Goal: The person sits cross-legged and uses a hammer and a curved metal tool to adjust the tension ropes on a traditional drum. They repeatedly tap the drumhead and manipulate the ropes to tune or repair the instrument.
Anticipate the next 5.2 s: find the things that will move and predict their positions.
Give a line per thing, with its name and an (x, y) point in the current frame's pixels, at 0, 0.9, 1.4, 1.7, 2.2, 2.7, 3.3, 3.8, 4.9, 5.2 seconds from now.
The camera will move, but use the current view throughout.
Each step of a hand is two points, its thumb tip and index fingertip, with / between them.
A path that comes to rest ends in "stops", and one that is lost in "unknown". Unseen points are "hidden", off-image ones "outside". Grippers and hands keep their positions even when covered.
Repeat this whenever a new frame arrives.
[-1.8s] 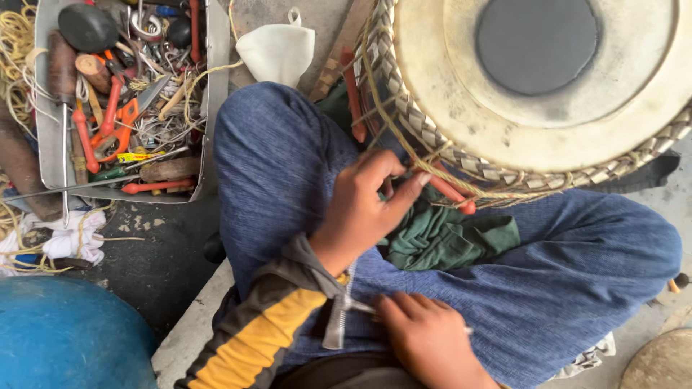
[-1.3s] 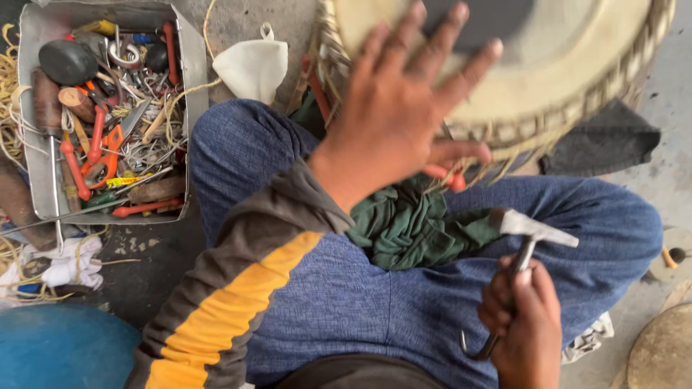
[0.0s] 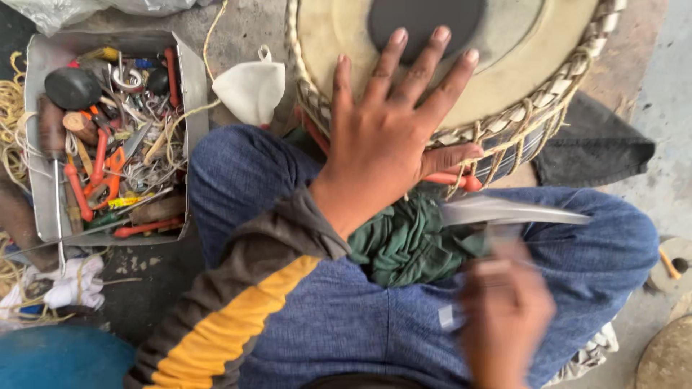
metal hammer with hooked handle: (502, 249) (574, 264) (516, 285) (474, 318) (471, 294) (487, 256) (501, 258) (507, 258) (413, 273) (383, 311)
rope-laced tabla drum: (449, 59) (462, 66) (479, 70) (489, 78) (496, 81) (486, 71) (481, 77) (490, 71) (476, 82) (460, 79)
left hand: (486, 143)/(475, 45) (487, 148)/(484, 52) (470, 164)/(509, 55) (504, 198)/(529, 86) (497, 194)/(534, 86) (499, 191)/(535, 79) (501, 184)/(534, 76) (508, 179)/(543, 72) (516, 167)/(513, 82) (456, 271)/(455, 171)
right hand: (490, 255)/(479, 249) (544, 260)/(546, 241) (509, 292)/(491, 268) (492, 306)/(474, 310) (493, 283)/(459, 284) (488, 244)/(477, 246) (499, 231)/(490, 227) (501, 235)/(489, 238) (407, 282)/(399, 260) (385, 352)/(362, 330)

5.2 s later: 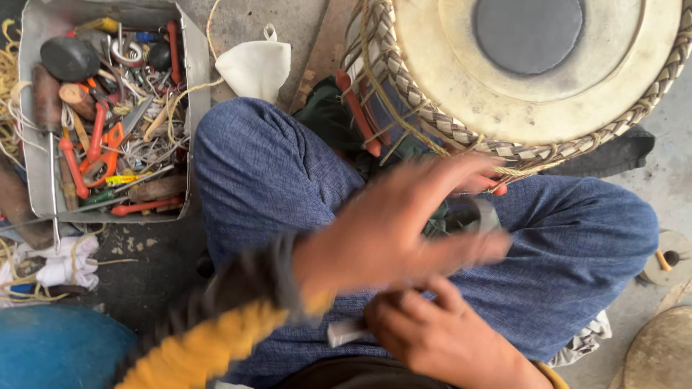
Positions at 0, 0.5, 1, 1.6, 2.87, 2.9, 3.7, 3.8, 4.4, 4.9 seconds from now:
metal hammer with hooked handle: (400, 297) (379, 267) (465, 244) (449, 270) (477, 298) (480, 299) (528, 291) (523, 295) (519, 288) (515, 289)
rope-laced tabla drum: (519, 59) (519, 59) (530, 70) (530, 70) (524, 80) (526, 82) (543, 89) (543, 84) (540, 83) (536, 80)
left hand: (508, 251)/(501, 154) (396, 234)/(402, 231) (562, 134)/(581, 54) (562, 141)/(568, 48) (469, 155)/(577, 98) (466, 157)/(574, 100) (454, 192)/(594, 111) (450, 190)/(596, 112) (499, 201)/(590, 102) (531, 196)/(580, 98)
right hand: (401, 338)/(378, 315) (389, 308)/(387, 279) (442, 243)/(460, 254) (449, 319)/(454, 245) (510, 351)/(493, 352) (506, 346)/(494, 350) (584, 315)/(565, 339) (573, 317)/(560, 341) (547, 310)/(546, 336) (540, 312)/(547, 337)

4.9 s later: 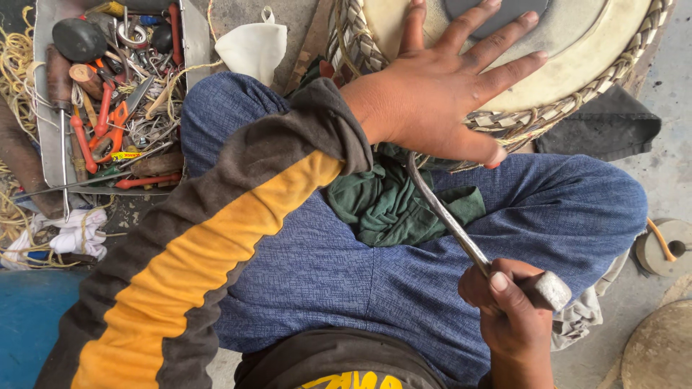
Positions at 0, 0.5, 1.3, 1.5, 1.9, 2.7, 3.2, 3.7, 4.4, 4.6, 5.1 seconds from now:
metal hammer with hooked handle: (478, 257) (456, 256) (313, 212) (313, 216) (334, 229) (337, 225) (374, 223) (406, 250) (454, 257) (460, 286) (487, 226)
rope-laced tabla drum: (497, 43) (491, 42) (484, 31) (478, 29) (473, 38) stops
left hand: (489, 159)/(536, 57) (459, 140)/(546, 58) (334, 180)/(344, 191) (340, 186)/(350, 195) (350, 203)/(348, 215) (349, 211)/(350, 210) (371, 221)/(381, 206) (391, 246)/(396, 229) (436, 337)/(447, 316) (456, 212)/(485, 152) (489, 149)/(508, 37)
right hand: (498, 278)/(509, 305) (456, 287)/(472, 315) (409, 155)/(432, 98) (395, 150)/(419, 97) (384, 135)/(400, 104) (379, 179)/(393, 171) (365, 275)/(388, 212) (396, 290)/(400, 256) (474, 270)/(452, 257) (473, 268)/(456, 281) (529, 203)/(481, 219)

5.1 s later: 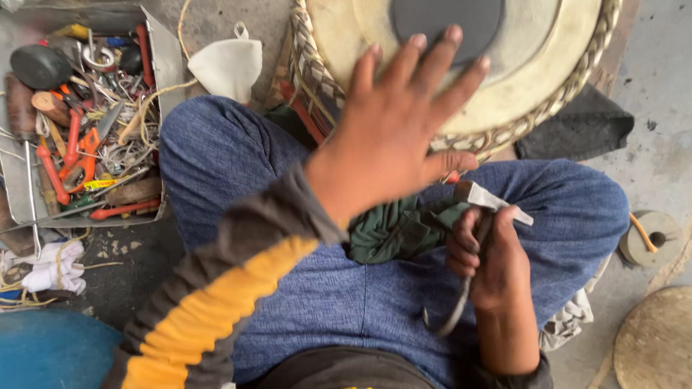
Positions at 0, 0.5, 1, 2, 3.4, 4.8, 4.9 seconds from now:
metal hammer with hooked handle: (479, 238) (482, 249) (487, 228) (538, 265) (448, 202) (475, 231) (522, 265)
rope-laced tabla drum: (454, 49) (455, 56) (456, 60) (459, 55) (456, 49) (475, 39) (462, 43)
left hand: (477, 169)/(488, 55) (459, 175)/(494, 63) (461, 169)/(489, 61) (467, 116)/(480, 45) (462, 116)/(474, 45) (460, 101)/(489, 43) (456, 99)/(485, 41)
right hand: (519, 212)/(473, 231) (515, 205)/(481, 221) (521, 205)/(479, 223) (528, 250)/(488, 243) (454, 215)/(456, 219) (456, 229)/(455, 218) (497, 234)/(485, 216)

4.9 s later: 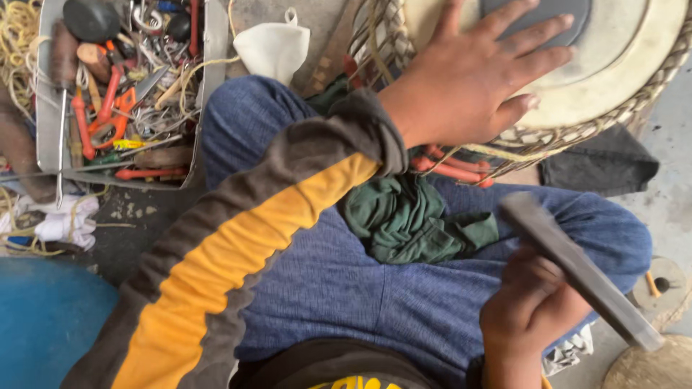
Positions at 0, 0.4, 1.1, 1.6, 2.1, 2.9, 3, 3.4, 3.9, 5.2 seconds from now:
metal hammer with hooked handle: (562, 270) (568, 270) (528, 279) (504, 309) (498, 303) (503, 302) (502, 300) (496, 305) (495, 304) (456, 234)
rope-laced tabla drum: (524, 49) (522, 55) (521, 51) (528, 48) (521, 34) (523, 30) (520, 32) (517, 36) (520, 29) (515, 30)
left hand: (519, 99)/(561, 45) (529, 100)/(577, 45) (538, 96)/(586, 1) (550, 146)/(557, 15) (487, 148)/(507, 26) (499, 165)/(539, 51) (465, 155)/(525, 52) (495, 137)/(504, 12) (498, 146)/(503, 31) (408, 308)/(420, 214)
right hand: (540, 237)/(528, 219) (539, 233)/(526, 226) (507, 275)/(505, 261) (494, 301)/(503, 307) (489, 298)/(500, 304) (489, 297)/(501, 301) (490, 295)/(503, 299) (479, 295)/(497, 307) (478, 292)/(497, 307) (393, 287)/(396, 242)

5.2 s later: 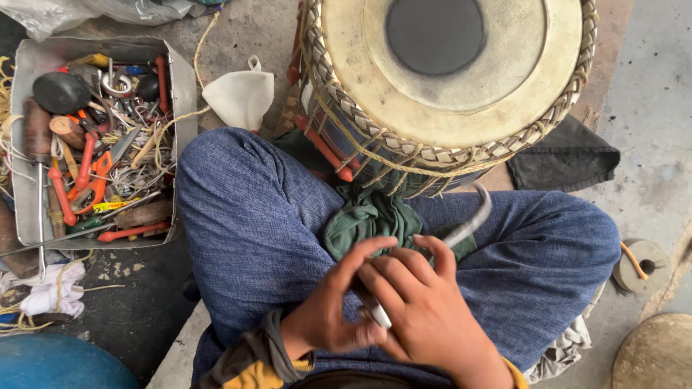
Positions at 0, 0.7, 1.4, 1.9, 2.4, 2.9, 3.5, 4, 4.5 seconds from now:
metal hammer with hooked handle: (422, 259) (388, 222) (372, 214) (371, 209) (429, 294) (403, 289) (405, 303) (365, 310) (349, 288)
rope-laced tabla drum: (443, 70) (443, 70) (443, 70) (444, 67) (462, 89) (446, 97) (440, 133) (429, 142) (403, 120)
left hand: (380, 340)/(388, 243) (329, 251)/(343, 194) (340, 140)/(309, 53) (397, 157)/(418, 97) (389, 166)/(417, 84) (379, 358)/(426, 277) (438, 368)/(393, 355) (388, 352)/(370, 350) (361, 343)/(352, 335)
right hand: (370, 317)/(368, 273) (310, 253)/(331, 225) (298, 212)/(325, 200) (292, 219)/(319, 201) (382, 344)/(394, 324) (434, 355)/(422, 297) (358, 151)/(414, 89) (327, 128)/(381, 81) (368, 249)/(389, 233)

